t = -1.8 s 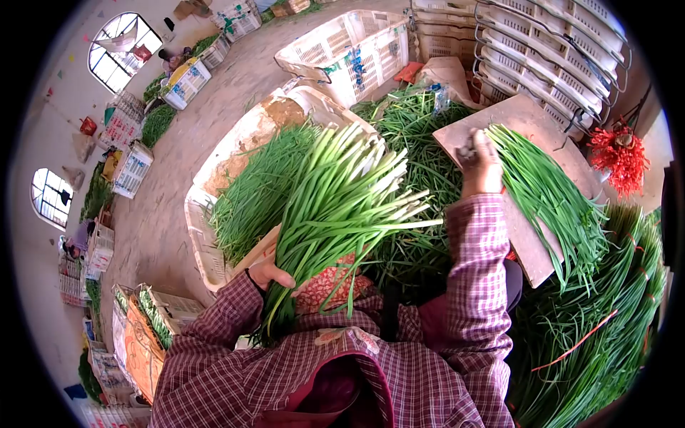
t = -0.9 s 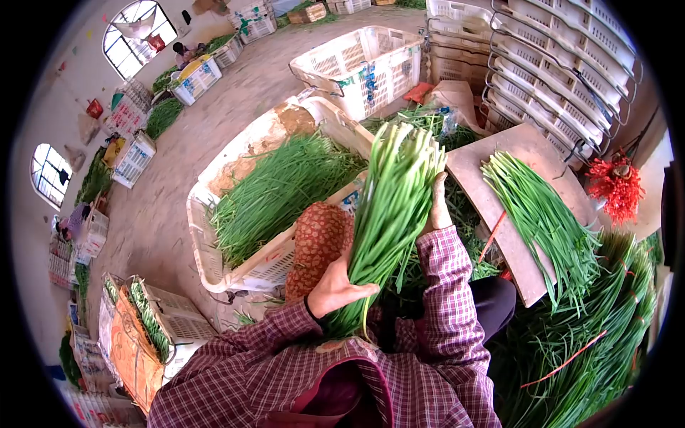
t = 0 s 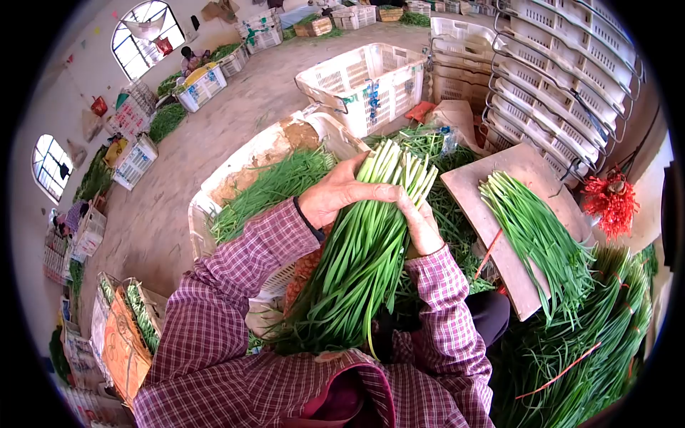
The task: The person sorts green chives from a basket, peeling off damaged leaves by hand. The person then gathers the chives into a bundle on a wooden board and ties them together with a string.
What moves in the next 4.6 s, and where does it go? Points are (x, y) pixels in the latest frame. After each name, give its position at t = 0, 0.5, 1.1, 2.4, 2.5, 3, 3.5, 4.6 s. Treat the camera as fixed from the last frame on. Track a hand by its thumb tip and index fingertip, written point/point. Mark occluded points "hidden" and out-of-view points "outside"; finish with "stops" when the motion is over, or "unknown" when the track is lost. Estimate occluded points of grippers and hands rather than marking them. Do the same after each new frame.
bunch of green chives: (364, 246) (363, 249) (338, 250) (354, 254) (368, 254) (369, 258) (349, 260) (369, 278)
left hand: (395, 196)/(402, 163) (384, 195)/(385, 172) (323, 183)/(339, 163) (357, 174)/(357, 166) (362, 174)/(360, 166) (372, 180)/(374, 169) (348, 183)/(351, 173) (380, 244)/(398, 224)
right hand: (400, 192)/(393, 176) (397, 181)/(400, 168) (421, 201)/(423, 185) (410, 194)/(409, 190) (393, 201)/(394, 193) (375, 206)/(374, 192) (446, 176)/(445, 168) (378, 195)/(394, 194)

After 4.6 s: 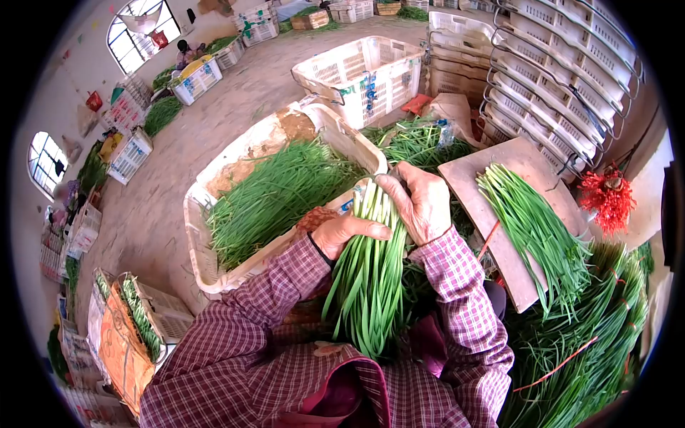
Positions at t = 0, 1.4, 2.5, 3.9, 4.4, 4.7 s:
bunch of green chives: (369, 267) (373, 211) (348, 191) (301, 134) (258, 120) (284, 144)
left hand: (381, 233)/(398, 213) (340, 102)/(355, 94) (234, 88)/(248, 68) (341, 66)/(343, 38) (285, 77)/(289, 54) (254, 81)/(251, 58)
right hand: (378, 183)/(394, 183) (392, 211)/(402, 156) (432, 245)/(434, 234) (485, 187)/(485, 184) (445, 217)/(442, 211) (405, 201)/(407, 197)

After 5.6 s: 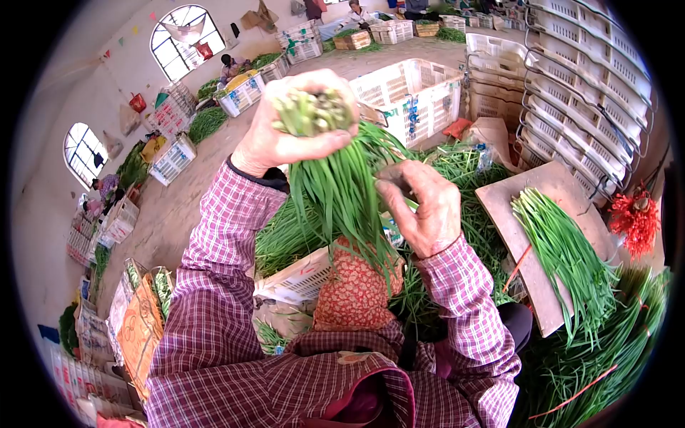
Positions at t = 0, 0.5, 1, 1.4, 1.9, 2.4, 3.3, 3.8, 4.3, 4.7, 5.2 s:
bunch of green chives: (337, 171) (318, 122) (339, 217) (352, 246) (350, 254) stops
withered yellow-brown chive leaf: hidden hidden hidden (381, 234) (388, 258) (386, 252) (405, 256) (431, 253) hidden hidden hidden
left hand: (346, 140)/(351, 113) (362, 173)/(386, 149) (396, 293)/(396, 290) (410, 323)/(416, 321) (399, 332)/(399, 329) (399, 334)/(401, 333) (397, 336)/(398, 335) (387, 318)/(386, 321) (396, 338)/(393, 337) (393, 339)/(387, 338) (390, 343)/(387, 338)
right hand: (385, 187)/(391, 181) (455, 217)/(457, 216) (439, 249)/(441, 247) (391, 273)/(389, 268) (381, 273)/(388, 268) (390, 272)/(393, 273) (401, 270)/(406, 271) (461, 259)/(463, 249) (383, 265)/(381, 259) (381, 263)/(385, 262) (433, 288)/(436, 284)

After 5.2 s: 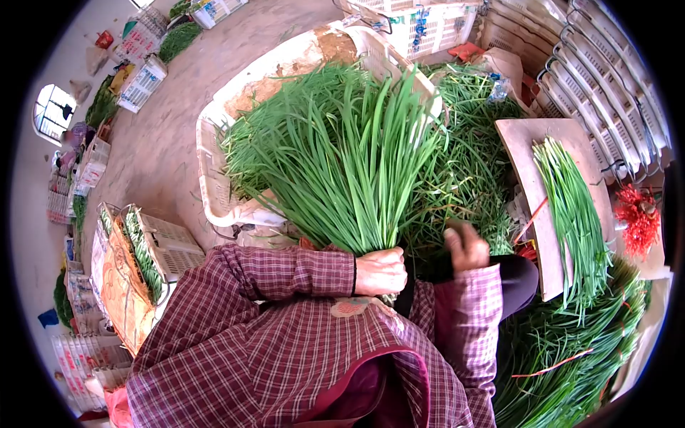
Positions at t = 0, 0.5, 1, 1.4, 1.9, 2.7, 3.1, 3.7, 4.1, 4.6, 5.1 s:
bunch of green chives: (353, 177) (347, 173) (348, 174) (349, 177) (342, 174) (340, 170) (339, 171) (339, 172) (345, 176) (342, 178) (337, 184)
yellow-tipped chive leaf: hidden hidden hidden hidden hidden (331, 163) (320, 175) (330, 162) (459, 130) hidden hidden
left hand: (390, 285)/(387, 280) (405, 278)/(405, 270) (408, 281)/(409, 276) (394, 276)/(391, 272) (405, 278)/(404, 273) (400, 267)/(401, 262) (387, 244)/(390, 239) (376, 241)/(380, 237) (390, 272)/(387, 271) (388, 276)/(385, 272) (387, 278)/(384, 273)
right hand: (448, 229)/(449, 223) (419, 266)/(408, 257) (414, 269)/(411, 255) (426, 238)/(423, 232) (352, 213)/(355, 212) (343, 211)/(351, 210) (345, 228)/(350, 224) (358, 221)/(359, 223) (468, 187)/(465, 186) (351, 129)/(344, 122) (332, 131)/(348, 126)

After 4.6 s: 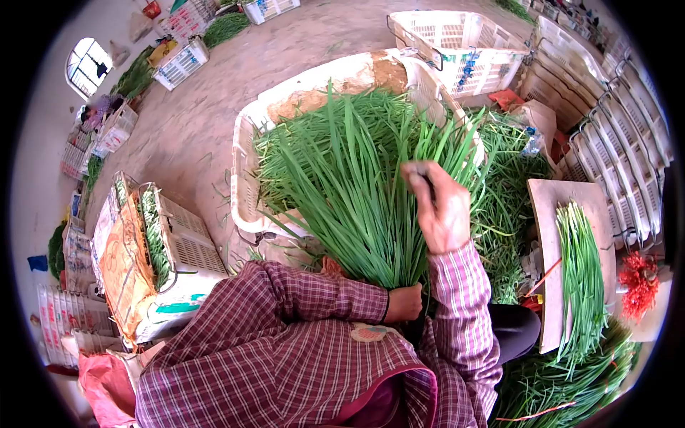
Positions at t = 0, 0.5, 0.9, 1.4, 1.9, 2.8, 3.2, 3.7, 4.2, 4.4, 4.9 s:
bunch of green chives: (377, 209) (371, 213) (372, 213) (381, 214) (393, 210) (393, 223) (386, 217) (379, 214) (376, 214) (382, 214) (383, 214)
left hand: (403, 310)/(401, 305) (402, 312)/(401, 306) (402, 313)/(397, 308) (402, 315)/(399, 311) (401, 313)/(400, 307) (408, 306)/(402, 306) (401, 315)/(401, 312) (408, 319)/(415, 315) (415, 318)/(429, 310) (418, 315)/(431, 308) (419, 295)/(432, 288)
right hand: (418, 176)/(412, 168) (383, 164)/(397, 162) (388, 158)/(395, 156) (500, 150)/(504, 153) (350, 257)/(337, 221) (444, 231)/(476, 203) (416, 226)/(418, 215) (386, 223)/(384, 212) (383, 220)/(386, 213) (398, 234)/(402, 226) (394, 242)/(395, 236)

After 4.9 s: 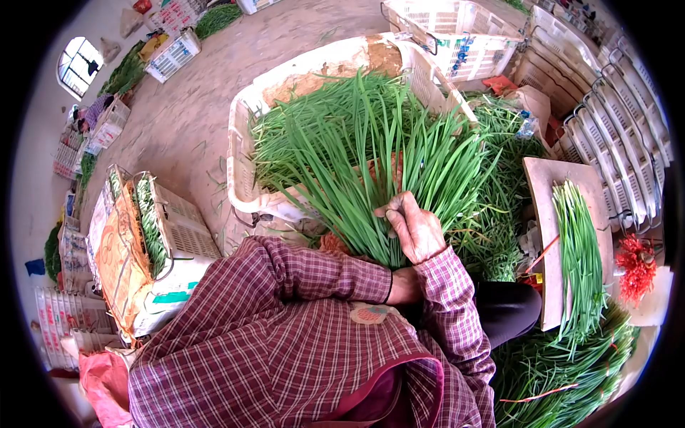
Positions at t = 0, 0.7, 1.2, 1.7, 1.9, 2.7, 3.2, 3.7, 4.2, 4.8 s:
bunch of green chives: (380, 193) (383, 194) (384, 194) (386, 187) (388, 188) (467, 90) (596, 203) hidden (620, 257) (596, 252)
left hand: (418, 273)/(431, 267) (412, 286)/(423, 281) (412, 290)/(410, 292) (411, 291)/(406, 291) (400, 296)/(398, 290) unknown
right hand: (394, 213)/(395, 206) (396, 222)/(399, 215) (406, 237)/(398, 226) (399, 226)/(404, 227) (438, 186)/(442, 188) (577, 239)/(575, 232) (588, 246)/(667, 199) unknown

